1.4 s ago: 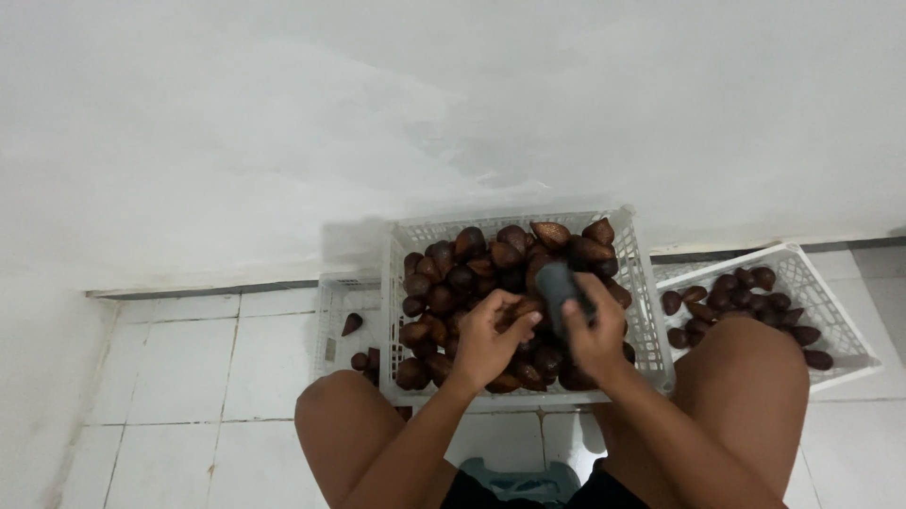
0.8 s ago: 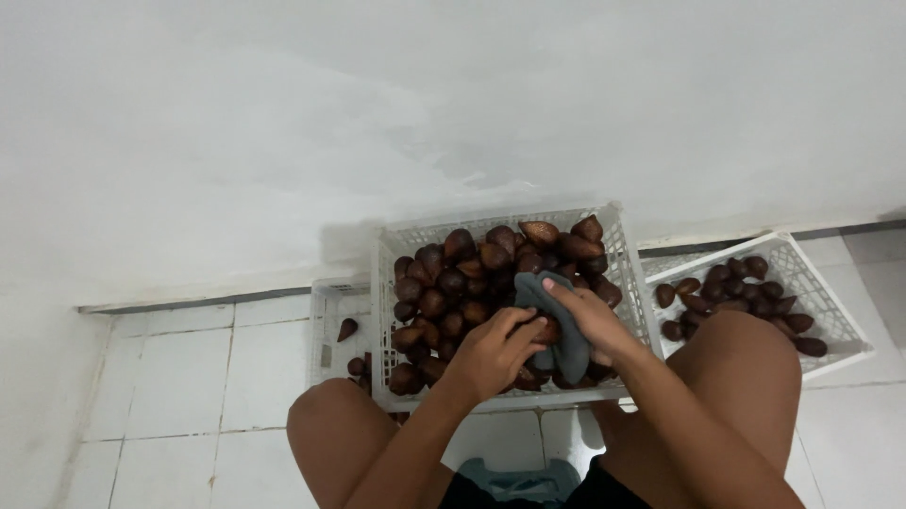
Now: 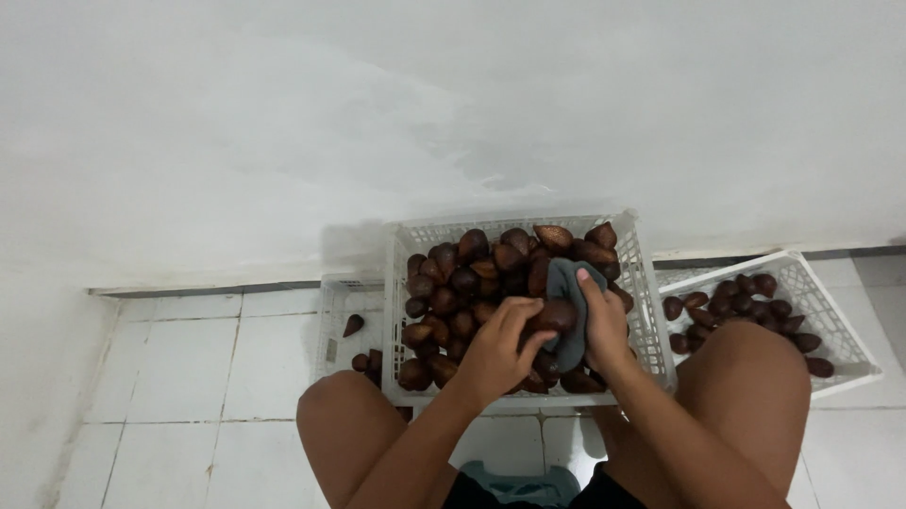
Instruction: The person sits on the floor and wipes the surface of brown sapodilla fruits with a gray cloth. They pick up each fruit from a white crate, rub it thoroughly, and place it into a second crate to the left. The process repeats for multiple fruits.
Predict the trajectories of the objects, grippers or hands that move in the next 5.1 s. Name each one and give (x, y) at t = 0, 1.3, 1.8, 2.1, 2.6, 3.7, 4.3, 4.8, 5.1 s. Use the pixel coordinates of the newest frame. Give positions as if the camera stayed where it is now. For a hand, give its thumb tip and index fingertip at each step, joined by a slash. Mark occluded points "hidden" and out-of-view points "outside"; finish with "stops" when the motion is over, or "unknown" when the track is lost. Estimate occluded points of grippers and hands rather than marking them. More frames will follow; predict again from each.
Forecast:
gray cloth: (571, 304) (576, 323) (567, 306) (559, 305) (546, 315) (403, 418) (406, 361) (406, 349) (397, 371)
brown sapodilla fruit: (553, 317) (571, 332) (547, 320) (522, 309) (475, 354) hidden hidden hidden hidden
left hand: (551, 329)/(545, 304) (564, 342)/(571, 322) (539, 319)/(538, 310) (508, 309)/(511, 303) (476, 341)/(471, 333) (297, 381)/(284, 375) stops
right hand: (580, 269)/(567, 284) (569, 282)/(555, 299) (576, 280)/(572, 308) (566, 301)/(560, 288) (563, 307)/(565, 280) (377, 403)/(395, 408) (385, 372)/(414, 366) (390, 361)/(408, 367) (398, 364)/(407, 372)

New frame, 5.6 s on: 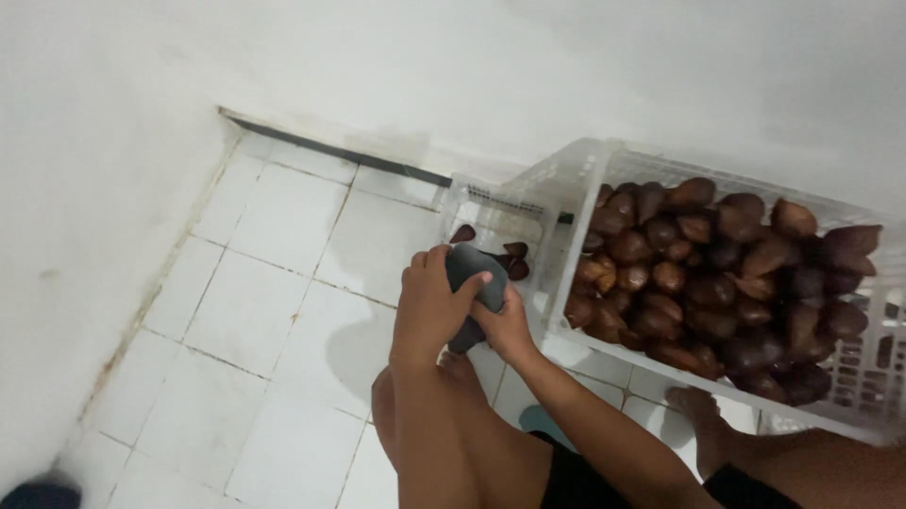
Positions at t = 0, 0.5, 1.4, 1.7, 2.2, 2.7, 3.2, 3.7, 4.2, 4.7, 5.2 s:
gray cloth: (477, 283) (550, 304) (741, 335) (749, 347) (725, 335) (716, 338) (845, 272) (870, 274) (901, 279) (755, 270) (798, 270)
brown sapodilla fruit: (631, 245) (631, 245) (631, 245) (631, 245) (631, 245) (631, 245) (631, 245) (642, 244) (653, 242) (726, 258) (772, 282)
left hand: (486, 274)/(446, 251) (569, 248)/(543, 241) (724, 270)/(710, 309) (757, 279)/(734, 304) (737, 258)/(710, 290) (710, 246)/(710, 268) (641, 249)/(614, 236) (614, 257)/(606, 229) (664, 261)/(641, 232) (755, 282)/(729, 248) (775, 312)/(776, 255)
right hand: (461, 294)/(472, 274) (595, 336)/(632, 263) (724, 354)/(788, 291) (718, 366)/(761, 285) (703, 364)/(748, 280) (699, 362)/(710, 285) (821, 297)/(876, 236) (849, 297)/(889, 244) (874, 296)/outside (748, 325)/(771, 257) (779, 316)/(817, 241)

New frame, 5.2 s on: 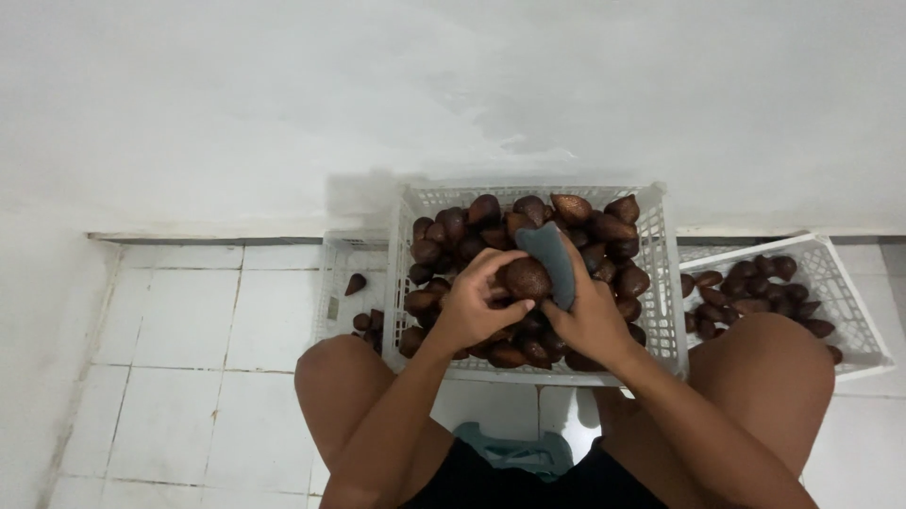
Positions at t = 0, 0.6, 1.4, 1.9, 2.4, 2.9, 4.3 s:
gray cloth: (549, 260) (549, 249) (540, 288) (522, 263) (554, 272) (528, 268) (543, 269)
brown sapodilla fruit: (525, 279) (512, 267) (509, 258) (502, 284) (534, 276) hidden (524, 269)
left hand: (534, 303)/(527, 253) (535, 282)/(502, 239) (526, 267)/(501, 233) (521, 291)/(517, 264) (540, 296)/(525, 254) (524, 288)/(519, 251) (536, 291)/(504, 259)
right hand: (548, 303)/(555, 232) (557, 298)/(563, 227) (531, 294)/(542, 260) (524, 293)/(516, 250) (554, 260)/(548, 225) (540, 303)/(525, 276) (555, 265)/(557, 237)

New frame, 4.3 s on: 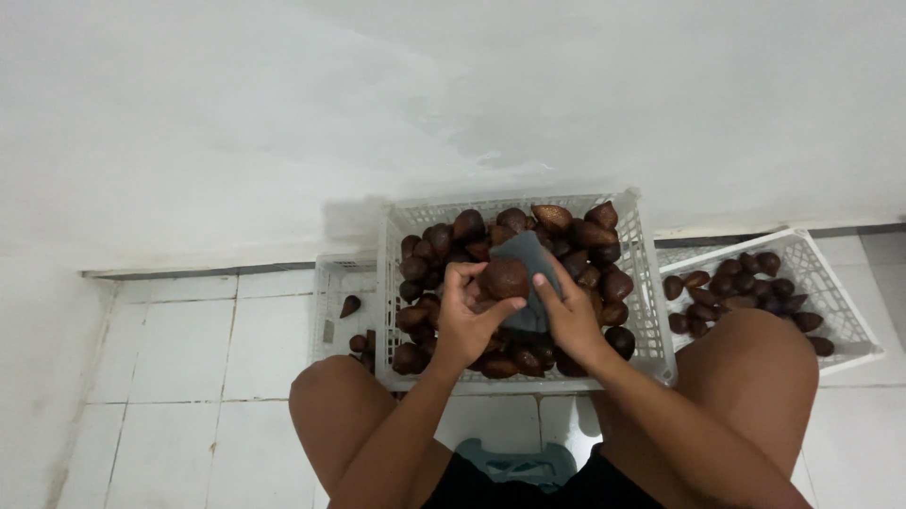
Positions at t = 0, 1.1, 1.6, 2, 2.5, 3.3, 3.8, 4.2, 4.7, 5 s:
gray cloth: (528, 279) (531, 274) (515, 273) (531, 285) (524, 271) (522, 281) (516, 281) (535, 262) (521, 279) (534, 285)
brown sapodilla fruit: (505, 279) (507, 275) (487, 278) (507, 283) (489, 273) (489, 279) (486, 285) (505, 283) (497, 289) (515, 288)
left hand: (521, 300)/(488, 271) (514, 295)/(496, 255) (507, 293)/(479, 252) (512, 296)/(507, 273) (500, 281)/(477, 259) (502, 282)/(486, 259) (484, 271)/(480, 265) (490, 268)/(503, 255) (515, 299)/(505, 267) (523, 303)/(507, 273)
right hand: (538, 274)/(539, 246) (538, 272)/(536, 240) (523, 299)/(522, 257) (525, 275)/(524, 258) (523, 291)/(535, 251) (524, 293)/(529, 253) (517, 301)/(522, 256) (536, 280)/(545, 237) (522, 299)/(525, 256) (535, 265)/(525, 256)

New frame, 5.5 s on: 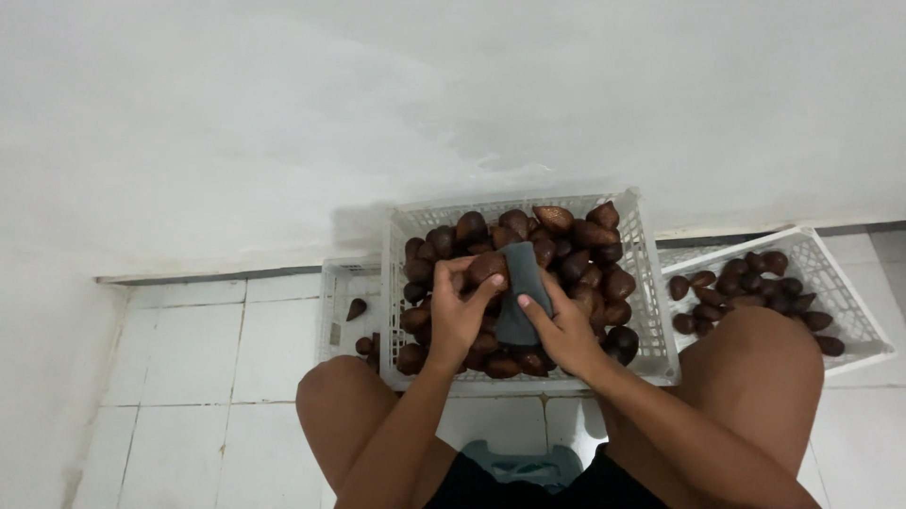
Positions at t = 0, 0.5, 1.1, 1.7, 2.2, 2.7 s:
gray cloth: (522, 291) (538, 284) (516, 282) (539, 302) (521, 299) (536, 293)
brown sapodilla fruit: (488, 270) (514, 286) (521, 286) (528, 286) (515, 296) (502, 305)
left hand: (499, 274)/(471, 267) (521, 303)/(500, 272) (512, 311)/(510, 290) (535, 300)/(514, 268) (512, 310)/(504, 284) (522, 307)/(528, 289)
right hand: (524, 293)/(525, 262) (546, 271)/(537, 250) (519, 318)/(506, 283) (561, 274)/(546, 271) (508, 321)/(501, 281) (531, 319)/(520, 276)

